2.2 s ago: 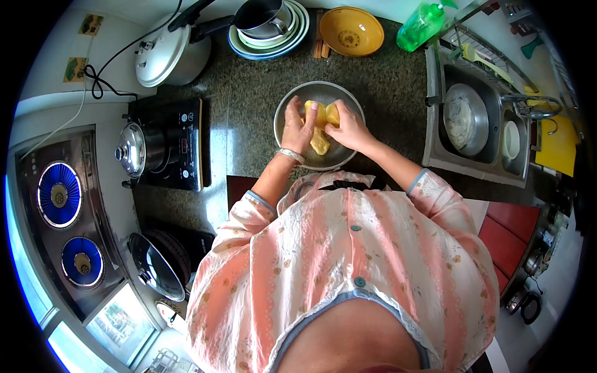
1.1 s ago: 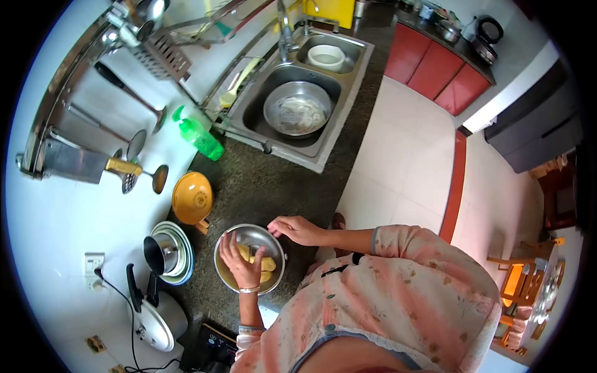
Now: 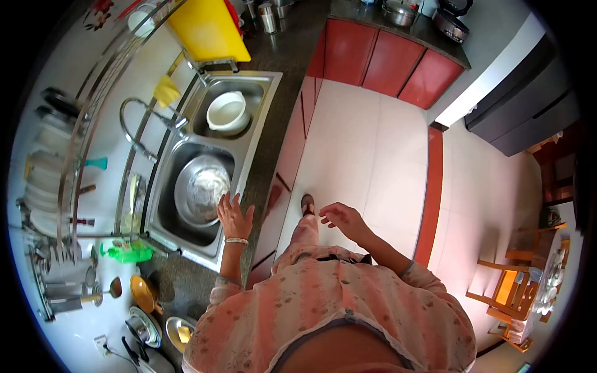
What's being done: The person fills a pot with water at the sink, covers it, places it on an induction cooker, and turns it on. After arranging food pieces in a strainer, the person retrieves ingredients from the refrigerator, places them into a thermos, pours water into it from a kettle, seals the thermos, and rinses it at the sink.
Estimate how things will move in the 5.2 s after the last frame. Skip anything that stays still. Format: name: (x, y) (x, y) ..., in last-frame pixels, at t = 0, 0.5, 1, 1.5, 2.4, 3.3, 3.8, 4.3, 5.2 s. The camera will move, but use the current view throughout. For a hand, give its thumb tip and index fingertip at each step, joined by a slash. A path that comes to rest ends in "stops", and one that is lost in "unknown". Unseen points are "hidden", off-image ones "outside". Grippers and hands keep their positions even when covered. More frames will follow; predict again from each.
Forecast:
steel thermos body: hidden (252, 8) (252, 8) (252, 8) (252, 7) (245, 13) (265, 20) (296, 34) (308, 61)
blue thermos cap: hidden outside outside outside outside (236, 2) outside outside (281, 44)
left hand: (251, 207)/(238, 194) (303, 82)/(298, 66) (316, 32)/(305, 22) outside outside (248, 7)/(242, 9) outside (304, 17)/(288, 18) (317, 45)/(297, 46)
right hand: (328, 213)/(323, 212) (373, 121)/(368, 123) (401, 61)/(396, 64) (377, 25)/(373, 30) (343, 8)/(341, 11) outside/(325, 1) outside outside (278, 39)/(271, 42)

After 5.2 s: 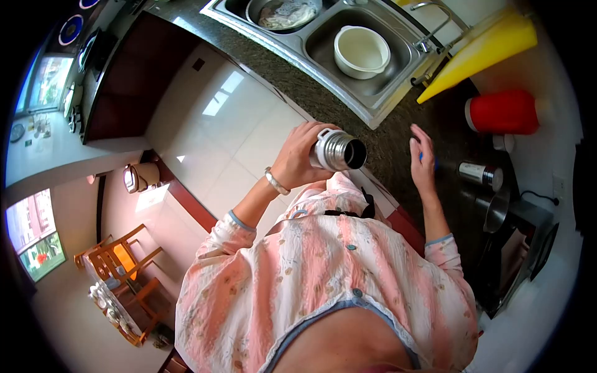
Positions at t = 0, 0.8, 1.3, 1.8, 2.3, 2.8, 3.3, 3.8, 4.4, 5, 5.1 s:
steel thermos body: (332, 151) (214, 168) (153, 233) (161, 258) (156, 215) (212, 95) (283, 38) (296, 29) (275, 43) (260, 57) (255, 60)
left hand: (334, 171)/(337, 131) (222, 176)/(191, 164) (152, 241)/(134, 238) (153, 259)/(144, 263) (154, 226)/(141, 217) (208, 112)/(196, 84) (293, 39)/(299, 28) (317, 33)/(311, 30) (284, 45)/(277, 29) (264, 55)/(254, 39) (260, 58)/(250, 41)
right hand: (412, 140)/(413, 128) (247, 116)/(241, 117) (124, 214)/(129, 219) (129, 245)/(135, 249) (145, 191)/(148, 194) (244, 68)/(238, 73) (321, 39)/(311, 39) (322, 43)/(319, 45) (319, 49)/(316, 54) (321, 49)/(316, 59) (321, 46)/(315, 55)

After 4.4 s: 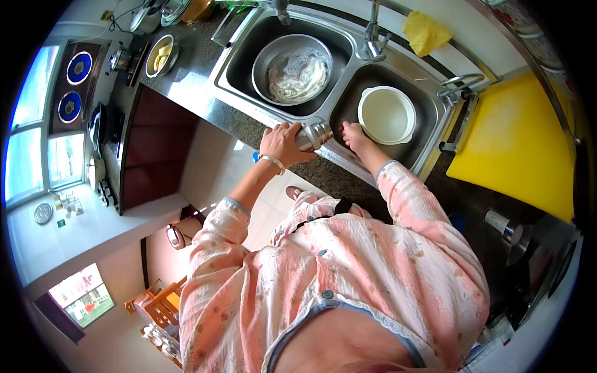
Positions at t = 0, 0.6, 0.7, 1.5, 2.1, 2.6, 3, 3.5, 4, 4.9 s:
steel thermos body: (298, 140) (283, 164) (279, 166) (248, 218) (206, 256) (192, 305) (184, 309) (168, 314) (159, 316) (161, 307)
clump of brown steeped dregs: hidden hidden hidden (334, 137) (324, 77) (224, 146) (184, 190) (148, 244) (156, 256) (171, 258)
left hand: (312, 157)/(298, 132) (296, 180)/(279, 156) (292, 183)/(275, 157) (265, 227)/(242, 200) (219, 258)/(197, 249) (195, 302)/(186, 303) (184, 305)/(180, 309) (167, 309)/(167, 313) (159, 313)/(156, 315) (161, 305)/(160, 305)
right hand: (342, 121)/(340, 128) (344, 116)/(340, 128) (343, 114)/(339, 125) (327, 123)/(322, 125) (314, 74)/(314, 69) (215, 139)/(216, 145) (179, 187)/(180, 193) (144, 245)/(147, 244) (154, 256)/(155, 257) (169, 258)/(170, 258)

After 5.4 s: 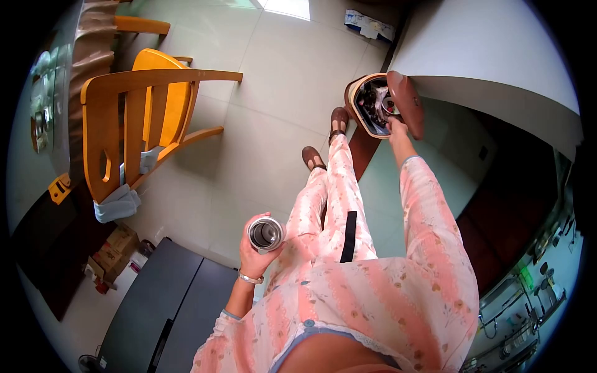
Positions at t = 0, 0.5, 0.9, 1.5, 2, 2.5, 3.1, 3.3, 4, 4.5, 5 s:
steel thermos body: (265, 234) (270, 245) (336, 277) (453, 315) (458, 337) (440, 349) (437, 348) (433, 348) (420, 351) stops
blue thermos cap: hidden hidden hidden (418, 343) (418, 343) (418, 343) (418, 343) (418, 343) (406, 349) stops
left hand: (286, 244)/(263, 216) (292, 257)/(268, 227) (350, 293)/(353, 267) (443, 324)/(458, 314) (450, 342)/(459, 339) (436, 351)/(440, 353) (432, 351)/(437, 348) (428, 351)/(433, 348) (415, 352)/(419, 352) (415, 349)/(421, 347) (437, 347)/(436, 343)
right hand: (387, 114)/(390, 116) (377, 155)/(381, 153) (442, 208)/(433, 204) (461, 348)/(468, 345) (447, 351)/(450, 349) (414, 352)/(415, 350) (417, 347)/(415, 351) (418, 346)/(416, 352) (406, 349)/(406, 353) (408, 354)/(408, 353) (438, 348)/(442, 346)

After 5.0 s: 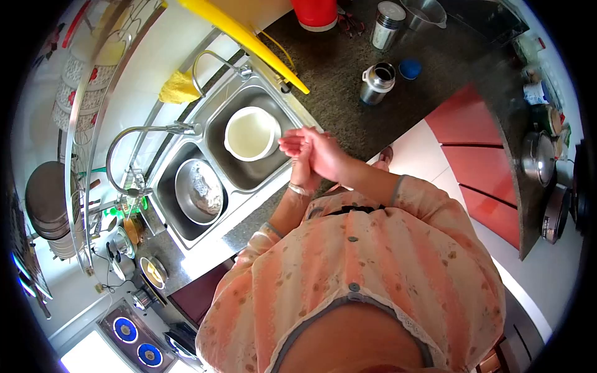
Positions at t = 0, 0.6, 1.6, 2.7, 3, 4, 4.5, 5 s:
left hand: (308, 139)/(313, 131) (266, 159)/(257, 145) (423, 226)/(422, 219) (483, 306)/(482, 304) (501, 311)/(501, 310) unknown
right hand: (304, 127)/(287, 132) (381, 189)/(379, 180) (438, 325)/(440, 322) (448, 366)/(449, 364) (458, 363)/(459, 361) unknown

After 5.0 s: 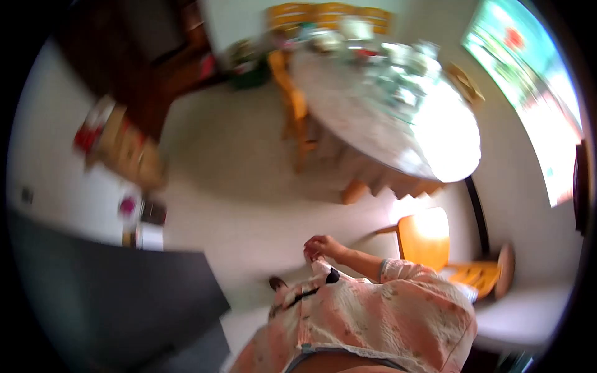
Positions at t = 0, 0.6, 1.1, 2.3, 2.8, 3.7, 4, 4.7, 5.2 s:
dark gray refrigerator door: (112, 298) (124, 250) (138, 150) (144, 145) (145, 150) (144, 155) stops
flat white, blue and green packet: hidden hidden (47, 268) (47, 268) (47, 266) hidden hidden (51, 286) (51, 285)
left hand: (93, 371)/(86, 369) (221, 325)/(210, 321) (219, 368)/(217, 367) (34, 245)/(33, 260) (50, 257)/(44, 258) unknown
right hand: (308, 241)/(304, 245) (159, 272)/(155, 266) (169, 152)/(166, 156) (188, 154)/(192, 148) (185, 165)/(191, 158) stops

